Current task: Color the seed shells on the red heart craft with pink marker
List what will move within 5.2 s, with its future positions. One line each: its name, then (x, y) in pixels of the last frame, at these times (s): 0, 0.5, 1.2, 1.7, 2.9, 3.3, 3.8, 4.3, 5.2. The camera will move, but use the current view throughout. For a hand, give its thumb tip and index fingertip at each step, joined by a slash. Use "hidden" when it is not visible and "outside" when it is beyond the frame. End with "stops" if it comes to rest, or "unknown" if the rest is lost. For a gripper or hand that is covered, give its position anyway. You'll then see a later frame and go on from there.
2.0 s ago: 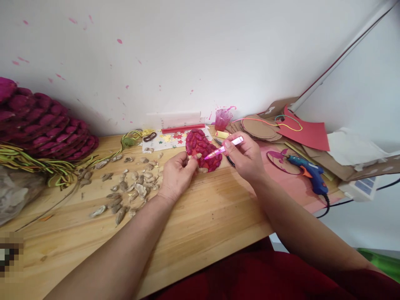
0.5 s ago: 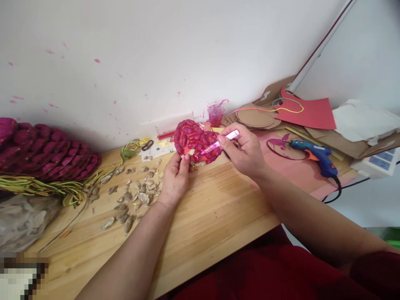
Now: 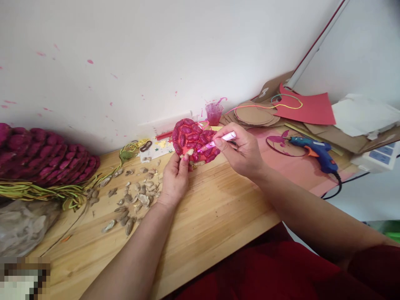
pink and white marker: (216, 142) (218, 144) (219, 145) (220, 145) (220, 147) (217, 149) (214, 153) (218, 147) (218, 148)
right hand: (217, 139)/(217, 141) (215, 141)/(217, 144) (215, 144)/(219, 144) (216, 143)/(218, 143) (215, 148)/(213, 147) (212, 150)/(212, 150) (211, 154)/(212, 152) (215, 147)/(218, 147) (214, 147)/(218, 150)

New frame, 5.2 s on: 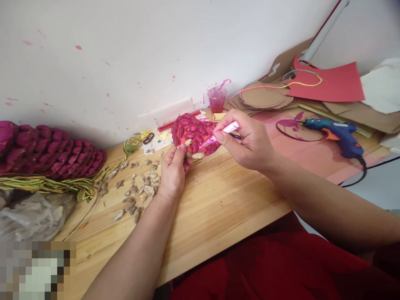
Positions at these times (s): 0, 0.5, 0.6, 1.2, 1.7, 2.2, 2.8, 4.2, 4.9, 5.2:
red heart craft with seed shells: (194, 136) (194, 136) (194, 136) (194, 136) (197, 135) (197, 132) (198, 131) (197, 137) (197, 130) (189, 127)
pink and white marker: (220, 134) (221, 134) (219, 135) (219, 136) (221, 132) (220, 131) (220, 131) (217, 131) (219, 85) (217, 86)
left hand: (188, 141)/(186, 154) (188, 142)/(187, 154) (189, 142)/(186, 154) (188, 141)/(186, 153) (191, 142)/(190, 153) (200, 149)/(197, 148) (201, 147)/(200, 154) (199, 147)/(199, 158) (193, 145)/(194, 157) (188, 141)/(191, 152)
right hand: (215, 133)/(220, 136) (215, 133)/(219, 135) (214, 135)/(218, 137) (214, 136)/(218, 136) (214, 131)/(219, 132) (214, 131)/(220, 131) (214, 130)/(220, 130) (215, 129)/(216, 131) (213, 86)/(218, 88) (211, 90)/(219, 89)

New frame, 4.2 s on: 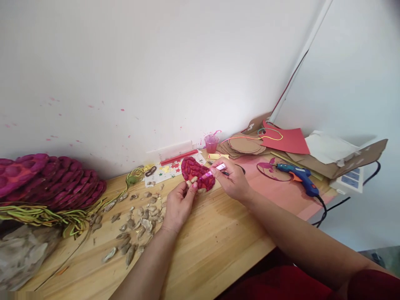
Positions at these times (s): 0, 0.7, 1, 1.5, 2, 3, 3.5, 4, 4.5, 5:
red heart craft with seed shells: (197, 173) (197, 168) (191, 165) (191, 164) (190, 166) (194, 168) stops
pink and white marker: (213, 171) (213, 134) (212, 135) (212, 131) (211, 153) (204, 172) (203, 174) (204, 173) (205, 172) (207, 169)
left hand: (198, 183)/(197, 192) (193, 180)/(192, 190) (189, 177)/(190, 186) (191, 177)/(192, 185) (192, 178)/(191, 186) (193, 182)/(191, 187) stops
right hand: (212, 169)/(212, 170) (209, 135)/(213, 136) (207, 137)/(213, 136) (209, 131)/(213, 133) (211, 148)/(214, 150) (205, 170)/(205, 170) (203, 172)/(202, 172) (204, 172)/(204, 172) (204, 171)/(204, 171) (207, 168)/(207, 167)

